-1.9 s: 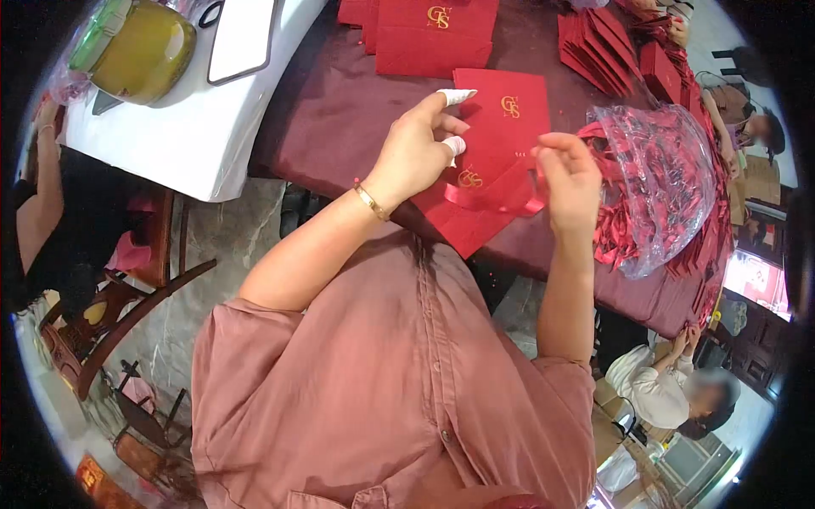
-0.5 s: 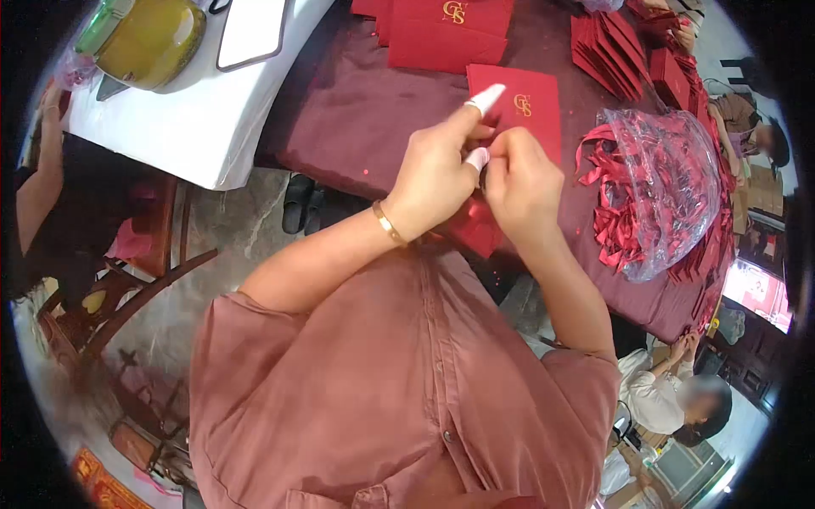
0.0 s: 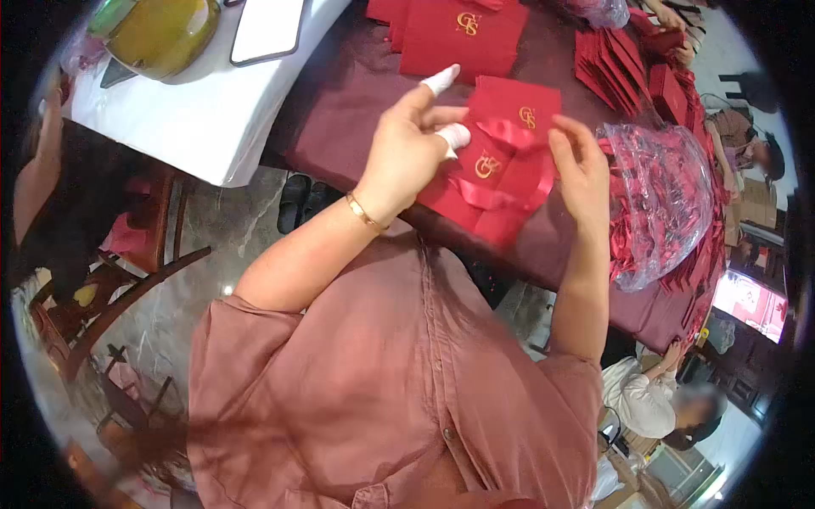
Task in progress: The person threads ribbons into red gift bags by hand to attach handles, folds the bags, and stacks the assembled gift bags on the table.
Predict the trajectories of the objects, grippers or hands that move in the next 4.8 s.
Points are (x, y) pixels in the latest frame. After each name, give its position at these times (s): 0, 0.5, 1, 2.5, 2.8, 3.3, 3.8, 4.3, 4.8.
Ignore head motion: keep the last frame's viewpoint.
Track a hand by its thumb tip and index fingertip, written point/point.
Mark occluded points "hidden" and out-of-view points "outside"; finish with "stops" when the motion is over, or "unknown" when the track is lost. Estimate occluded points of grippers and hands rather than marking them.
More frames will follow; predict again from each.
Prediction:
red gift bag with gold logo: (486, 182) (508, 185) (534, 187) (542, 177) (524, 180) (545, 181) (545, 155) (540, 168) (526, 170)
red satin ribbon: (540, 178) (554, 171) (576, 192) (571, 182) (559, 188) (540, 172) (599, 161) (566, 135) (561, 126)
left hand: (464, 133)/(453, 73) (467, 127)/(498, 58) (482, 155)/(508, 133) (471, 111)/(484, 74) (483, 113)/(489, 101) (461, 92)/(451, 121) (482, 104)/(483, 85) (521, 151)/(545, 135) (513, 152)/(538, 111)
right hand: (549, 134)/(553, 122) (556, 147)/(543, 134) (583, 151)/(572, 137) (589, 151)/(582, 136) (579, 152)/(571, 132) (597, 166)/(592, 154) (515, 235)/(531, 202) (585, 201)/(587, 189) (583, 186)/(587, 181)

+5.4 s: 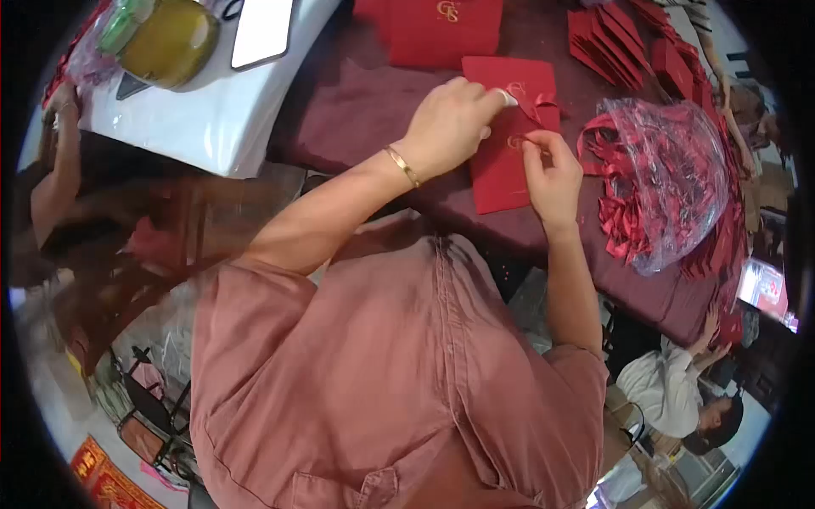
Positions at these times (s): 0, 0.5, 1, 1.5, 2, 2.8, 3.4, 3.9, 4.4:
red satin ribbon: (535, 107) (527, 101) (527, 97) (530, 80) (522, 87) (520, 91) (517, 93) (525, 91) (531, 87)
red satin ribbon: (586, 158) (576, 165) (579, 163) (580, 173) (574, 180) (546, 166) (545, 178) (533, 201) (528, 217)
left hand: (487, 124)/(507, 101) (477, 143)/(494, 86) (479, 140)/(500, 84) (473, 142)/(491, 112) (470, 139)/(484, 89) (479, 147)/(486, 98) (479, 133)/(482, 96) (514, 139)/(526, 113) (499, 112)/(509, 102)
right hand: (528, 140)/(532, 134) (503, 146)/(508, 139) (503, 139)/(509, 139) (497, 139)/(501, 144) (493, 143)/(500, 133) (588, 166)/(600, 175) (618, 153)/(622, 140) (544, 163)/(545, 148) (538, 152)/(539, 148)

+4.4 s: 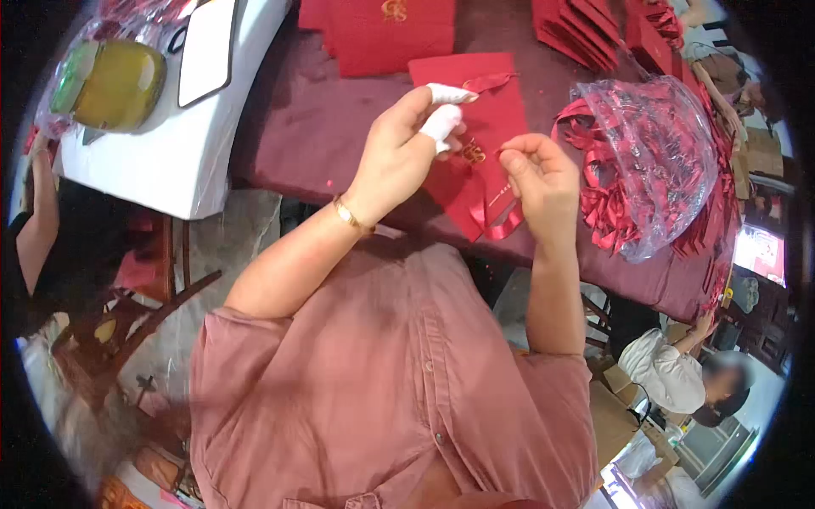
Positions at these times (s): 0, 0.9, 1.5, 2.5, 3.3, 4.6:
red gift bag with gold logo: (474, 176) (462, 178) (465, 175) (474, 184) (465, 175) (462, 194)
red satin ribbon: (486, 83) (454, 89) (450, 98) (477, 93) (477, 94) (476, 109)
red satin ribbon: (497, 227) (774, 241) hidden hidden hidden hidden
red satin ribbon: hidden hidden hidden hidden (578, 161) (484, 155)
left hand: (452, 115)/(463, 102) (413, 163)/(422, 115) (413, 161)/(416, 119) (420, 180)/(445, 114) (414, 147)/(421, 100) (421, 162)/(415, 105)

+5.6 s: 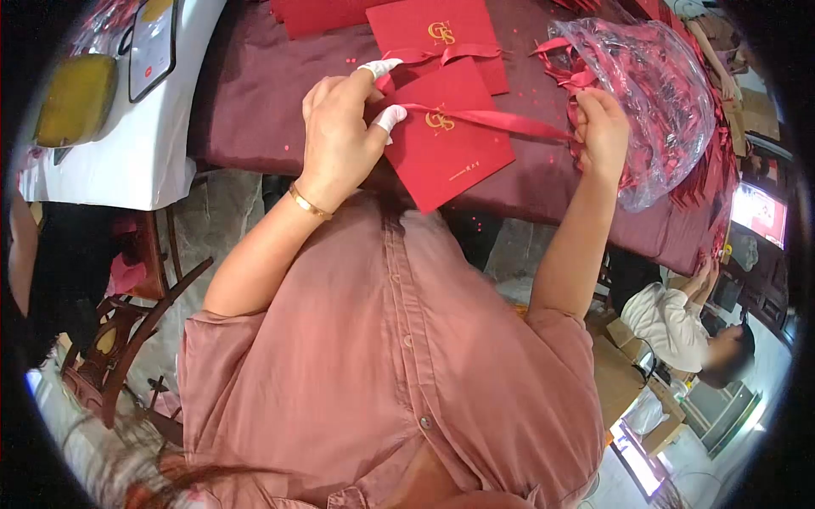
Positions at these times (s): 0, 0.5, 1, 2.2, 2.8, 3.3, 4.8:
red gift bag with gold logo: (446, 135) (439, 134) (444, 146) (451, 164) (462, 144) (466, 137) (518, 113)
red satin ribbon: (456, 52) (469, 52) (465, 62) hidden hidden hidden (428, 49)
red satin ribbon: (497, 121) (483, 124) (489, 105) (485, 106) (471, 83) (474, 82) (537, 93)
left hand: (398, 114)/(387, 77) (433, 78)/(440, 34) (432, 94)/(450, 43) (435, 106)/(465, 47) (434, 97)/(448, 36) (432, 91)/(435, 28) (448, 157)/(518, 70)
right hand: (579, 90)/(577, 91) (488, 91)/(486, 81) (465, 93)/(471, 92) (470, 90)/(479, 94) (460, 85)/(464, 78) (485, 72)/(497, 55) (557, 97)/(545, 71)

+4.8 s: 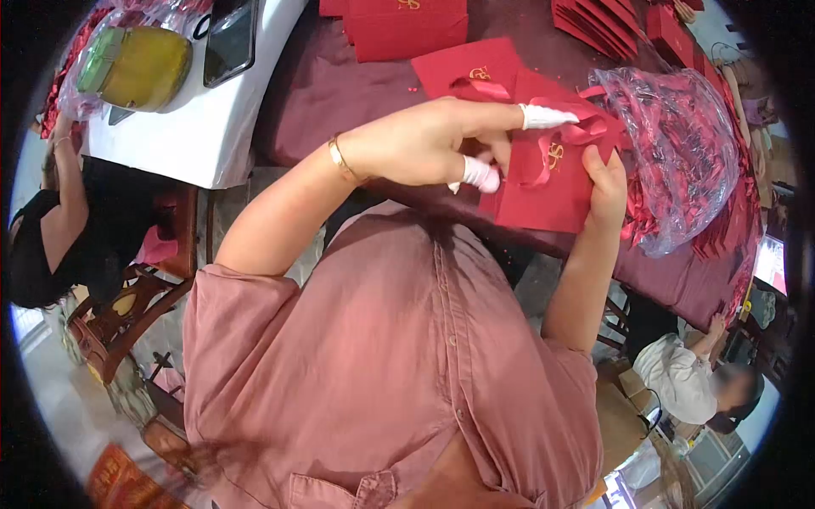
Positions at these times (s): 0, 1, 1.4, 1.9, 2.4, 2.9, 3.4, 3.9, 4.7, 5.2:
red gift bag with gold logo: (555, 155) (565, 148) (542, 145) (629, 89) (416, 31) stops
red gift bag with gold logo: (469, 74) (469, 74) (469, 74) (469, 74) (478, 99) (526, 143) (514, 143) (499, 144) (482, 157) (490, 146)
red satin ribbon: (481, 89) (516, 87) (480, 68) hidden hidden hidden hidden hidden hidden hidden
red satin ribbon: (573, 137) (589, 135) (576, 126) (507, 52) outside stops
red satin ribbon: hidden hidden hidden hidden hidden hidden hidden hidden (580, 133) (568, 146)
left hand: (491, 187)/(555, 119) (481, 107)/(509, 64) (478, 90)/(478, 86) (366, 47)/(359, 16) (381, 72)/(372, 39) (482, 117)/(492, 81) (491, 137)/(500, 85) (462, 131)/(474, 81) (450, 127)/(461, 75) (446, 119)/(455, 81)
right hand: (589, 143)/(581, 118) (602, 143)/(601, 121) (585, 140)/(585, 114) (667, 126)/(679, 108) (437, 140)/(458, 81) (594, 140)/(596, 123) (604, 135)/(608, 127) (615, 142)/(610, 128) (490, 122)/(489, 116) (473, 129)/(477, 123)

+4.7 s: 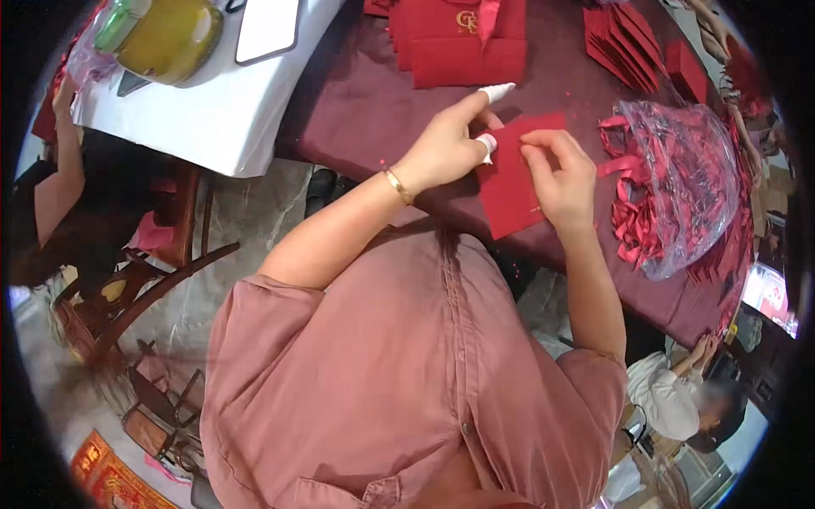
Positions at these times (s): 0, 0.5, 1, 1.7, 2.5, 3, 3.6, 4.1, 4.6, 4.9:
red gift bag with gold logo: (520, 176) (529, 166) (540, 140) (534, 148) (537, 148) (530, 164) (531, 170) (527, 182) (524, 178) (527, 166)
red satin ribbon: (614, 165) (600, 175) (599, 171) (602, 180) (610, 167) (604, 175) (600, 178) (599, 177) (593, 181) (591, 182)
left hand: (492, 142)/(508, 93) (488, 134)/(504, 99) (492, 138)/(507, 90) (494, 144)/(505, 95) (504, 154)/(510, 97) (495, 160)/(512, 108) (493, 161)/(513, 110) (491, 164)/(514, 115) (489, 161)/(508, 120) (491, 163)/(508, 118)
right hand: (532, 144)/(532, 138) (513, 147)/(518, 142) (509, 148)/(516, 151) (515, 154)/(515, 148) (530, 156)/(529, 147) (525, 162)/(528, 156) (519, 163)/(524, 159) (523, 159)/(527, 157) (509, 170)/(512, 166) (509, 167)/(515, 163)

